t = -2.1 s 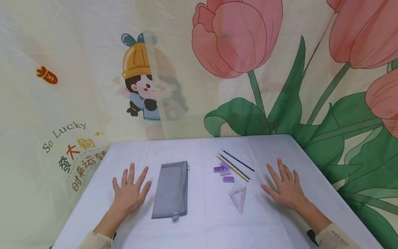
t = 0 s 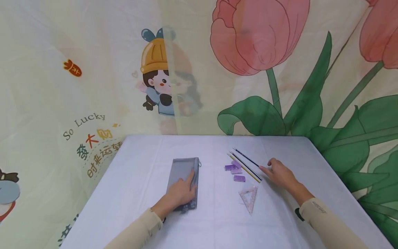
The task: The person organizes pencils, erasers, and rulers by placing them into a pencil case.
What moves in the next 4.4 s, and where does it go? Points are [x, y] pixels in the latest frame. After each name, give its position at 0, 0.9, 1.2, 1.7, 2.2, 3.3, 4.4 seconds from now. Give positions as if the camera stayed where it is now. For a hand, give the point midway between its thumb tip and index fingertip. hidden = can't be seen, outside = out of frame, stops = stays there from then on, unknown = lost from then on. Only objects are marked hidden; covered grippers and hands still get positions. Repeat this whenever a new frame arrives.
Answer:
dark blue striped pencil: [251, 160] [250, 160] [252, 160] [255, 158] [255, 156] [222, 169] [194, 175]
right hand: [264, 169] [261, 173] [261, 173] [263, 173] [262, 172] [228, 188] [198, 188]

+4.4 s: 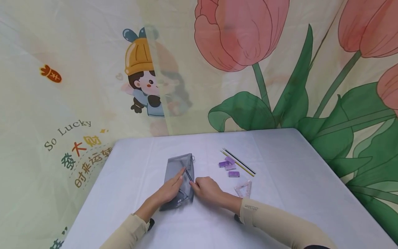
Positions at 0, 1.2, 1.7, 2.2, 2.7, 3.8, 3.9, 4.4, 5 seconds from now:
right hand: [192, 188] [188, 188] [192, 183] [203, 179] unknown

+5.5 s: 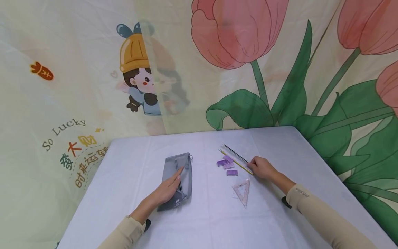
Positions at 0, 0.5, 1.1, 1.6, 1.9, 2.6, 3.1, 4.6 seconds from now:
black striped pencil: [239, 156] [238, 150] [227, 153] [211, 162] [205, 170] [189, 174] [180, 174] [176, 176]
right hand: [249, 166] [247, 161] [234, 164] [220, 176] [215, 184] [197, 186] [184, 187] [195, 181]

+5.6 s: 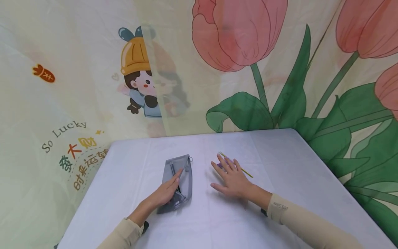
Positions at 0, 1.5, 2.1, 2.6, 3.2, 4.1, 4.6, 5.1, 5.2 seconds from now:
yellow pencil: [243, 170] [243, 170] [236, 163] [236, 162] [236, 160] [226, 157] [212, 164] [200, 174] [199, 175]
right hand: [210, 174] [242, 166] [244, 174] [244, 174] [245, 172] [234, 171] [220, 180] [209, 190] [208, 191]

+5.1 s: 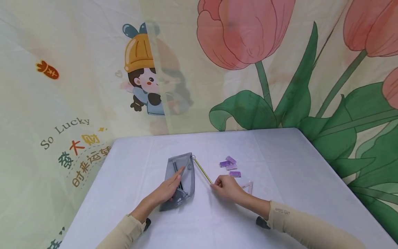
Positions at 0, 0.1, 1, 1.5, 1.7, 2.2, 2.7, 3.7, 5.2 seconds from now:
yellow pencil: [204, 173] [203, 173] [189, 175] [182, 176] stops
right hand: [212, 189] [211, 190] [195, 188] [186, 189] [184, 190] [182, 192] [187, 185] [197, 181] [231, 174]

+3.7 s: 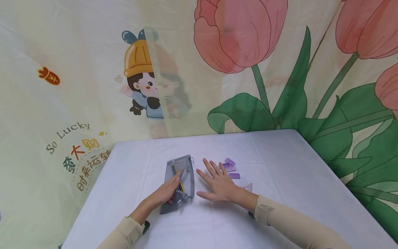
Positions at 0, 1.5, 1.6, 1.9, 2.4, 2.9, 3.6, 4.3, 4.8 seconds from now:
purple eraser: [234, 176] [234, 176] [234, 176] [234, 176] [234, 176] [235, 175] [237, 173] [227, 171] [209, 177]
right hand: [196, 182] [230, 176] [231, 175] [233, 177] [234, 176] [235, 177] [237, 175] [227, 173] [209, 179]

